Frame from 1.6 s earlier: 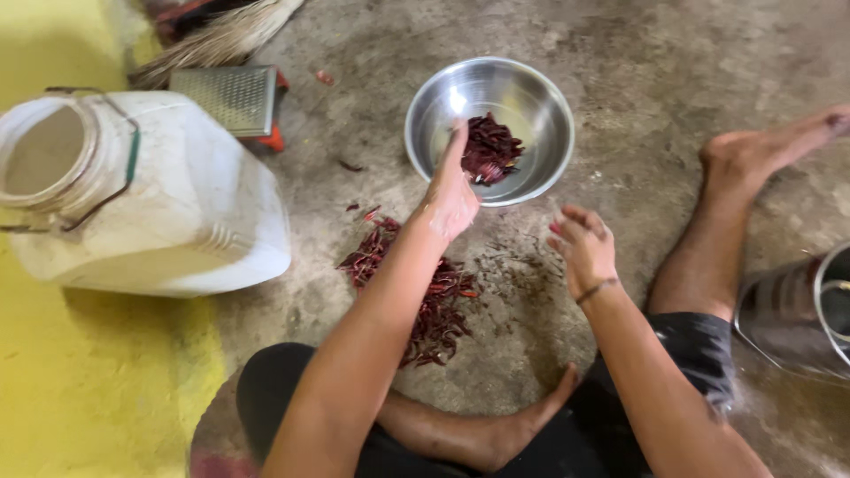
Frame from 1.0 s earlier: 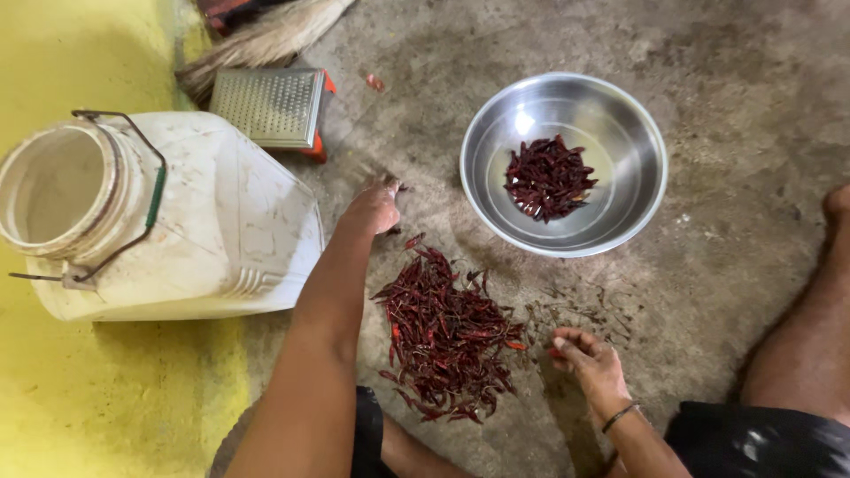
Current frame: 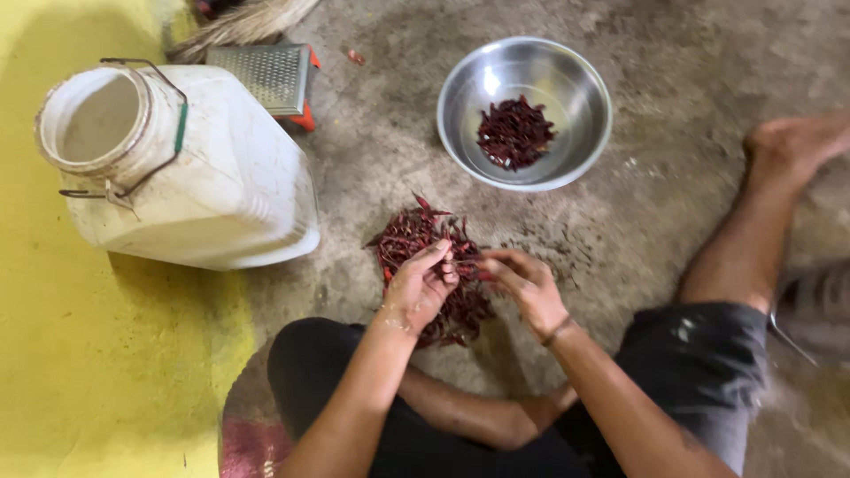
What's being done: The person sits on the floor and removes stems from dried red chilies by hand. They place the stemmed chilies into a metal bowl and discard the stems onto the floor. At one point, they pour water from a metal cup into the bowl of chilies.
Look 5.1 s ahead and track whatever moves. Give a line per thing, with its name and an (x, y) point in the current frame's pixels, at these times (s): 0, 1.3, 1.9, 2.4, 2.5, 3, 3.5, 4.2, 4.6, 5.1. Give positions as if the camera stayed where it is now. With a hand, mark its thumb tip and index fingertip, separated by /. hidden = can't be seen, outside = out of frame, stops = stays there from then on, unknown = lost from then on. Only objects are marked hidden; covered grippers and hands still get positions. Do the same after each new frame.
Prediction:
handful of dried red chilies: (445, 264) (493, 305) (481, 295) (482, 302) (479, 301) (489, 317) (487, 337) (477, 328) (484, 336) (461, 317)
left hand: (440, 243)/(444, 242) (494, 286)/(501, 286) (472, 280)/(479, 280) (476, 283)/(489, 286) (469, 282)/(480, 283) (489, 300)/(497, 293) (503, 349)/(511, 318) (470, 301)/(488, 310) (495, 327)/(500, 326) (467, 315)/(475, 310)
right hand: (496, 267)/(488, 260) (508, 307)/(506, 304) (541, 295)/(547, 271) (487, 323)/(491, 306) (487, 325)/(492, 312) (503, 305)/(499, 302) (488, 332)/(484, 324) (481, 338)/(481, 331) (503, 323)/(510, 321) (506, 281)/(502, 266)

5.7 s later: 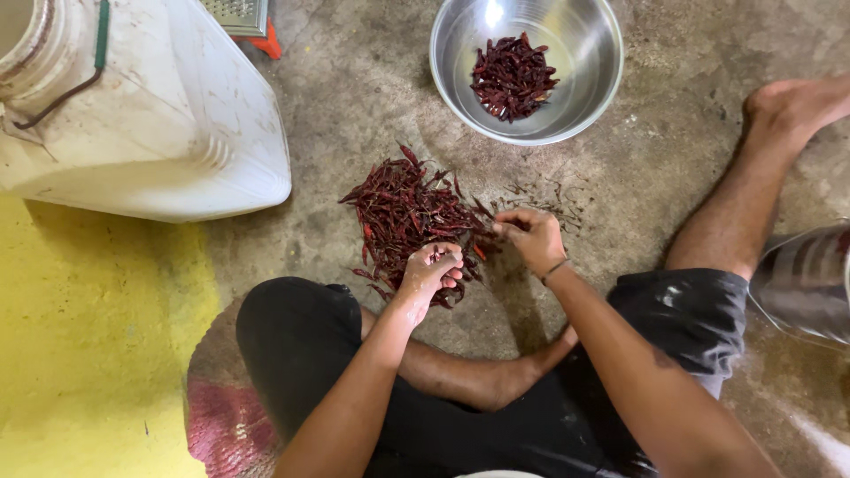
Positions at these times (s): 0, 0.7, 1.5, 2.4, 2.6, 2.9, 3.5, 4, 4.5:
handful of dried red chilies: (441, 259) (468, 256) (415, 253) (440, 248) (442, 255) (466, 273) (477, 284) (412, 269) (380, 234)
left hand: (458, 254)/(460, 251) (480, 255)/(481, 252) (422, 241)/(428, 241) (454, 243)/(449, 239) (458, 248)/(458, 253) (480, 269)/(482, 268) (493, 274)/(495, 282) (424, 255)/(435, 252) (374, 218)/(382, 227)
right hand: (496, 227)/(497, 216) (490, 266)/(488, 258) (516, 238)/(514, 226) (472, 248)/(474, 242) (478, 251)/(478, 247) (487, 257)/(486, 258) (497, 262)/(494, 264) (532, 242)/(527, 232) (406, 202)/(413, 196)

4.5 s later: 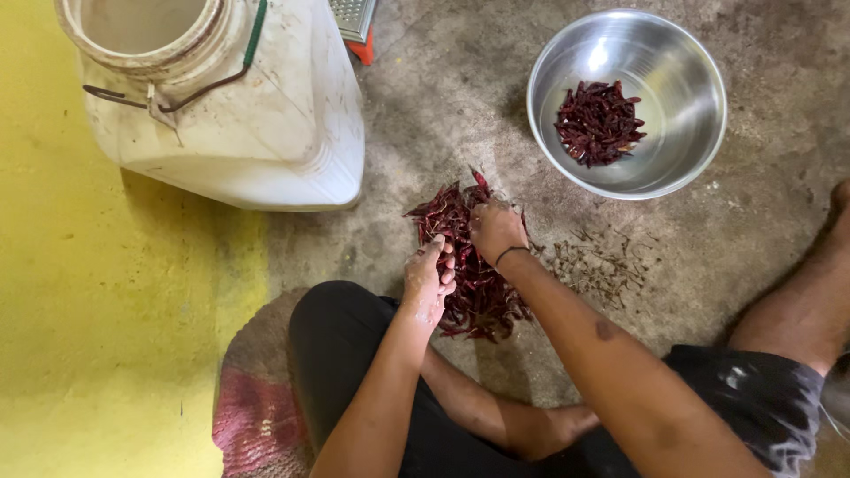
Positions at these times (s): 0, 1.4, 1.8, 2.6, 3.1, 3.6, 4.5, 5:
handful of dried red chilies: (442, 259) (508, 304) (549, 321) (547, 332) (538, 327) (452, 288) (488, 302) (532, 318)
left hand: (439, 241)/(446, 252) (525, 283)/(511, 292) (563, 298)/(553, 306) (571, 313)/(563, 319) (549, 304)/(553, 311) (454, 257)/(452, 274) (494, 284)/(512, 277) (548, 302)/(554, 299)
right hand: (470, 228)/(476, 222) (552, 317)/(551, 304) (582, 322)/(579, 311) (599, 320)/(592, 310) (577, 318)/(577, 312) (613, 296)/(605, 265) (555, 289)/(552, 287) (567, 310)/(554, 308)

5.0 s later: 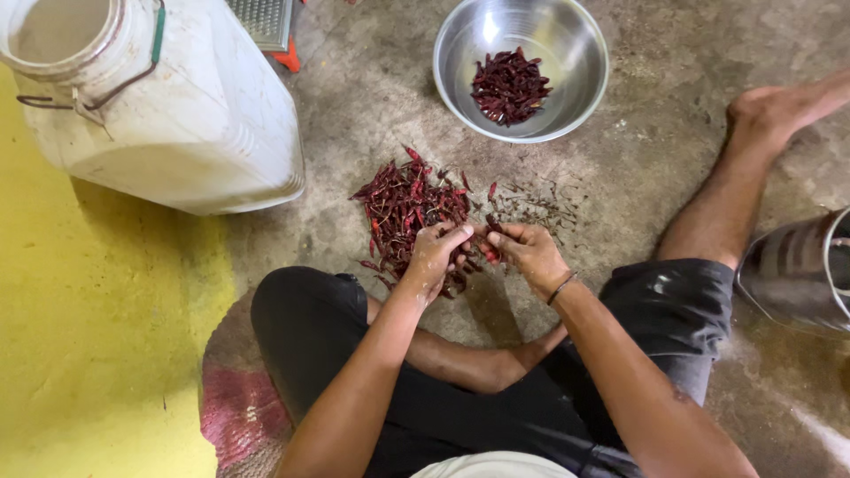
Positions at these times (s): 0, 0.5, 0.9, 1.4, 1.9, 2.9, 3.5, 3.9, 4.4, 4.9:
handful of dried red chilies: (461, 248) (481, 250) (480, 248) (478, 252) (448, 253) (471, 249) (496, 221) (511, 138) hidden hidden
left hand: (469, 230)/(477, 230) (489, 233)/(487, 239) (481, 231)/(485, 235) (482, 234)/(483, 239) (453, 228)/(456, 231) (468, 229)/(471, 232) (496, 203)/(498, 203) (520, 111)/(526, 121) (471, 157)/(463, 156) (402, 223)/(396, 210)
right hand: (491, 237)/(482, 241) (500, 249)/(495, 230) (508, 246)/(505, 220) (507, 237)/(504, 224) (512, 234)/(505, 226) (489, 238)/(482, 237) (546, 211)/(539, 211) (560, 221)/(565, 205) (553, 207)/(555, 204) (507, 177)/(513, 168)

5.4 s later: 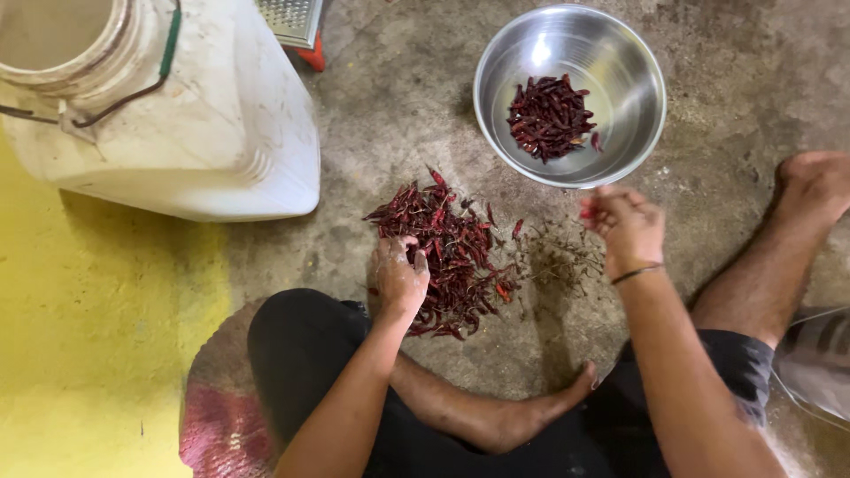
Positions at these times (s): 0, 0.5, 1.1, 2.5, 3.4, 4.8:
handful of dried red chilies: (410, 254) (407, 255) (451, 274) (476, 323) (486, 328) (453, 312)
left hand: (420, 253)/(412, 243) (414, 251)/(411, 246) (452, 266)/(457, 258) (484, 319)/(482, 312) (491, 314)/(497, 325) (457, 297)/(466, 304)
right hand: (603, 186)/(595, 191) (451, 246)/(430, 206) (493, 266)/(483, 259) (502, 317)/(504, 301) (511, 318)/(506, 314) outside

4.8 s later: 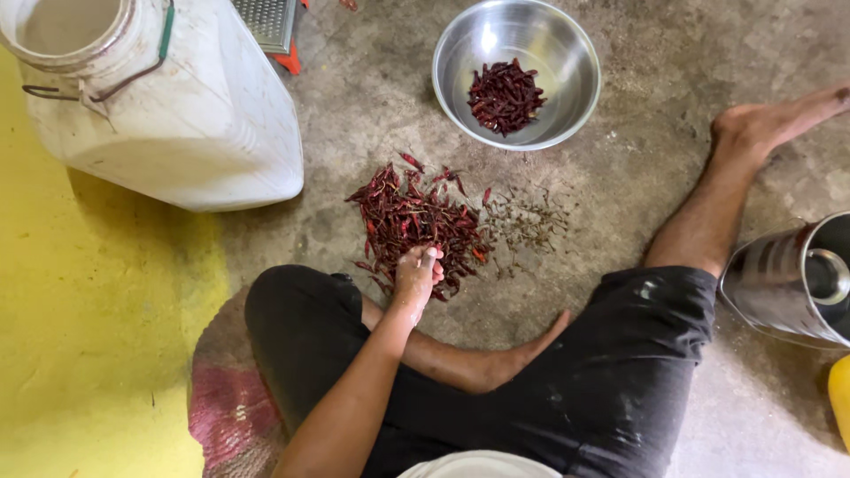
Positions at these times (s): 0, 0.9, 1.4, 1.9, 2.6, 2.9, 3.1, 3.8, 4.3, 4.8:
handful of dried red chilies: (430, 264) (456, 272) (450, 264) (435, 255) (455, 261) (444, 253) (444, 253) (445, 246) stops
left hand: (432, 250)/(441, 257) (464, 267)/(469, 275) (452, 252)/(462, 257) (446, 242)/(447, 246) (463, 242)/(471, 254) (447, 237)/(458, 234) (451, 235)/(454, 237) (449, 233)/(453, 233) (445, 227)/(452, 229) (449, 224)/(453, 225)
right hand: (783, 85)/(841, 103) (469, 257)/(467, 261) (528, 222)/(524, 214) (486, 189)/(495, 189) (489, 224)/(479, 227) (513, 207)/(509, 195) (475, 190)/(475, 188) (469, 229)/(471, 220) (467, 184)/(469, 179) (475, 213)/(473, 215)

